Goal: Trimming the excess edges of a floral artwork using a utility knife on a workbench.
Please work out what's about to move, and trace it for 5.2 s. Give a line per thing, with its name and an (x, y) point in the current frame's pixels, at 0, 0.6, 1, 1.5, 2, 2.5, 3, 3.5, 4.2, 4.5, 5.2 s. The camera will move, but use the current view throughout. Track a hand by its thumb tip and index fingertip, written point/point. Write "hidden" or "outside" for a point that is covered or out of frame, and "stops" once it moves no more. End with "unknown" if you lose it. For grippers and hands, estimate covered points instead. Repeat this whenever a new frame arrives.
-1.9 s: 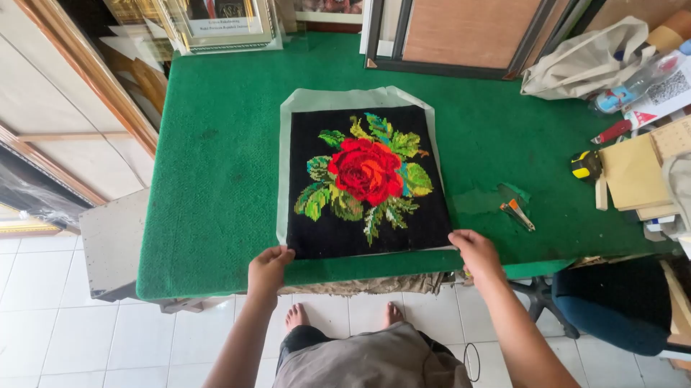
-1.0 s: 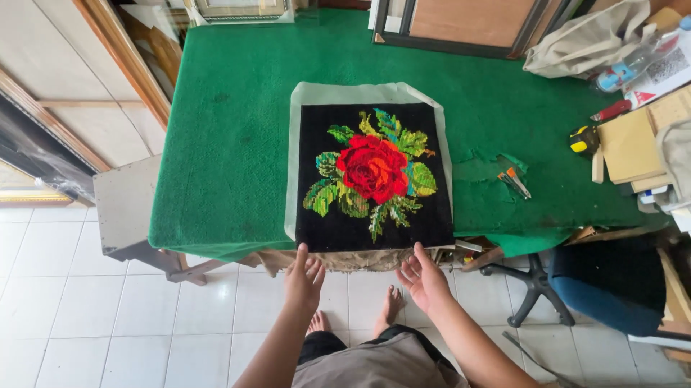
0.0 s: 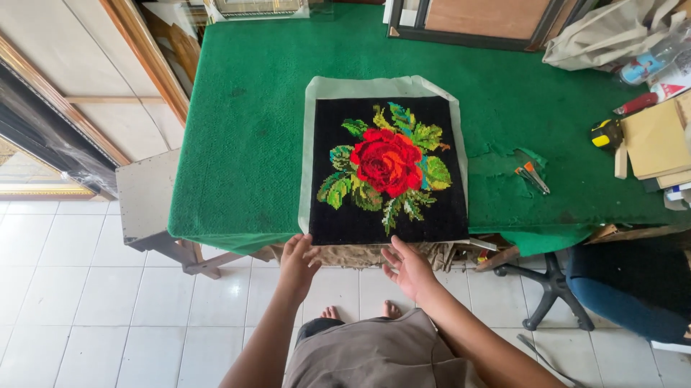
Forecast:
left hand: (310, 235)/(303, 236) (310, 218)/(290, 221) (342, 195)/(330, 171) (347, 186)/(340, 160) (355, 195)/(353, 171) (358, 246)/(376, 209) (357, 235)/(378, 214) (337, 249)/(353, 203) (377, 232)/(375, 245) (376, 235)/(379, 238) (373, 234)/(376, 231)
right hand: (391, 237)/(396, 244) (401, 230)/(392, 255) (408, 203)/(411, 182) (402, 210)/(410, 181) (392, 215)/(396, 190) (381, 243)/(381, 206) (400, 242)/(386, 210) (406, 241)/(389, 214) (410, 243)/(392, 214) (416, 253)/(392, 220) (528, 186)/(532, 186)

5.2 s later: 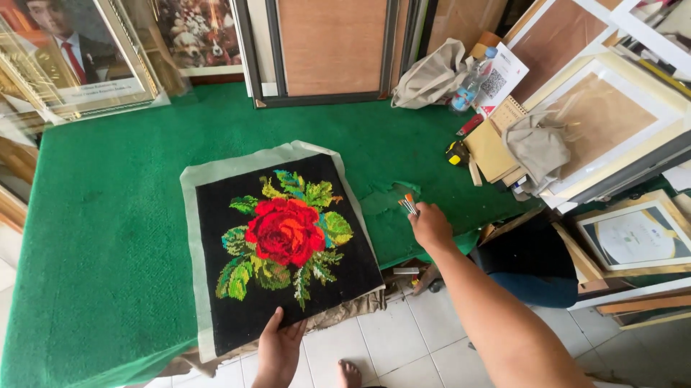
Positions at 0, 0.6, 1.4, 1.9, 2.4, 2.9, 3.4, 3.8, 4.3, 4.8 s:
red rose embroidery on black fabric: (283, 240) (281, 241) (280, 238) (277, 241) (280, 241) (277, 241) (273, 239) (272, 242) (279, 239) (258, 230)
small orange and metal stapler: (410, 206) (325, 334) (307, 345) (303, 330) (303, 335) (303, 333) (301, 332) (313, 327) (332, 325) (400, 209)
left hand: (279, 310)/(284, 305) (277, 313)/(286, 310) (281, 309)/(285, 313) (280, 309)/(281, 308) (278, 311)/(284, 314) (289, 301)/(297, 307) (287, 298)/(300, 303) (272, 314)/(294, 313) (308, 308)/(306, 305) (261, 298)/(262, 297)
right hand: (412, 213)/(416, 211) (322, 333)/(314, 340) (298, 319)/(300, 324) (291, 303)/(303, 315) (291, 309)/(300, 321) (293, 306)/(292, 317) (294, 308)/(294, 318) (298, 321)/(306, 333) (309, 315)/(321, 325) (390, 219)/(401, 199)

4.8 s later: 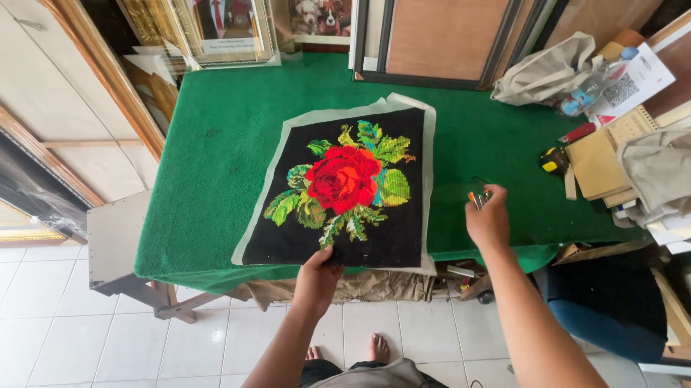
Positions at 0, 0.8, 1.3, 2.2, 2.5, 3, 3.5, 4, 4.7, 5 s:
red rose embroidery on black fabric: (343, 184) (352, 200) (343, 192) (320, 203) (319, 203) (323, 204) (322, 203) (321, 203) (316, 193) (315, 188)
left hand: (333, 244)/(334, 243) (270, 237)/(277, 230) (263, 156)/(235, 149) (257, 277)/(251, 298) (257, 283)/(248, 294) (253, 278)/(245, 281) (250, 276)/(245, 283) (249, 271)/(248, 276) (273, 228)/(258, 206) (306, 171)/(303, 153)
right hand: (468, 206)/(484, 189) (450, 135)/(417, 163) (429, 205)/(430, 210) (435, 283)/(416, 268) (408, 260)/(411, 267) (404, 263)/(410, 271) (401, 266)/(410, 265) (400, 258)/(404, 265) (362, 225)/(377, 203) (313, 179)/(323, 159)

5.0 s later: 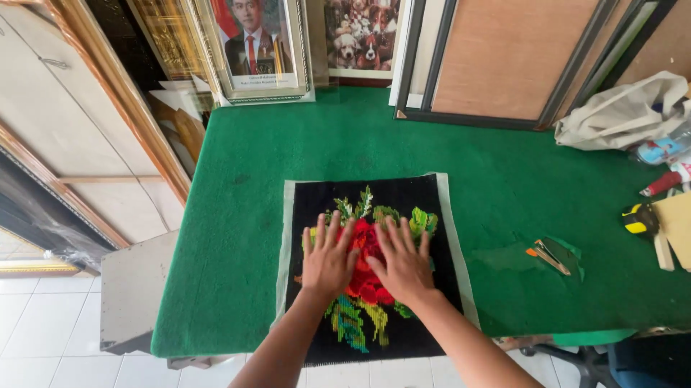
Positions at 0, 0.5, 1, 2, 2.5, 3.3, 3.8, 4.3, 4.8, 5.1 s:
red rose embroidery on black fabric: (369, 264) (367, 253) (371, 255) (370, 273) (370, 280) (368, 290) stops
left hand: (360, 245)/(353, 219) (346, 197)/(337, 174) (358, 200)/(351, 178) (367, 372)/(366, 321) (346, 377)/(367, 336) outside/(366, 339) outside/(377, 337) (356, 364)/(371, 335) (376, 387)/(367, 380) (362, 360)/(368, 368)
right hand: (367, 254)/(376, 226) (373, 205)/(387, 182) (393, 200)/(407, 179) (387, 368)/(377, 322) (410, 370)/(384, 336) (375, 382)/(366, 343) (379, 379)/(371, 344) (393, 370)/(370, 345) stops

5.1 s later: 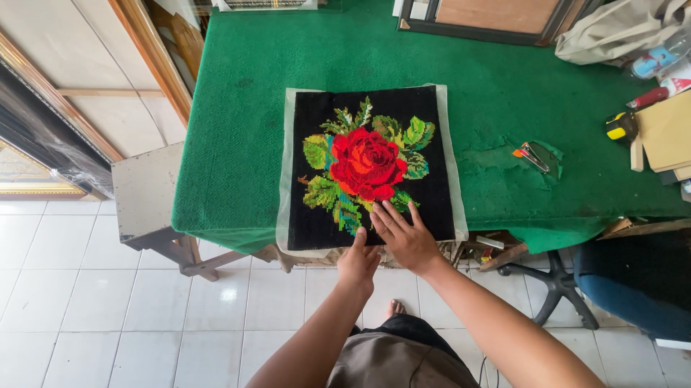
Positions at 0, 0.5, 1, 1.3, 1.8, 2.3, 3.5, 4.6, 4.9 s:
small orange and metal stapler: (531, 156) (531, 156) (531, 156) (531, 156) (516, 148) (384, 275) hidden (414, 254) (412, 247)
left hand: (361, 227)/(365, 242) (360, 231)/(363, 241) (362, 232)/(367, 238) (364, 229)/(365, 225) (363, 228)/(367, 227) (358, 231)/(367, 231) (385, 232)/(381, 233) (377, 248)/(373, 240) (362, 223)/(370, 235)
right hand: (388, 236)/(371, 214) (392, 254)/(390, 223) (480, 226)/(484, 195) (521, 175)/(537, 155) (511, 146)/(520, 146) (387, 250)/(376, 256) (375, 236)/(369, 236) (397, 231)/(397, 248) (395, 234)/(400, 249)

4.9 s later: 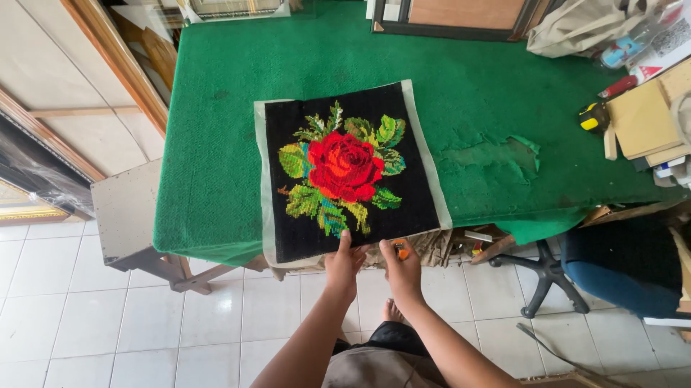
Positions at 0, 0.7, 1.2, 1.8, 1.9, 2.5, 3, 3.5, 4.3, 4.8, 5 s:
red rose embroidery on black fabric: (348, 170) (355, 142) (367, 150) (337, 174) stops
small orange and metal stapler: (399, 251) (454, 203) (488, 174) stops
left hand: (348, 231)/(357, 241) (335, 216)/(340, 219) (258, 165)/(290, 176) (333, 262)/(332, 261) (323, 246)/(323, 252) (338, 251)/(336, 256) (338, 249)/(337, 253) (274, 260)/(275, 262) (256, 260)/(258, 265) (339, 254)/(335, 251) (335, 252)/(333, 256)
right hand: (381, 239)/(387, 254) (481, 133)/(460, 152) (436, 183)/(435, 181) (361, 246)/(365, 251) (360, 243)/(371, 252) (374, 238)/(382, 250) (423, 243)/(426, 249) (365, 241)/(370, 248) (363, 241)/(368, 252) (359, 252)/(360, 256) (360, 246)/(359, 247)

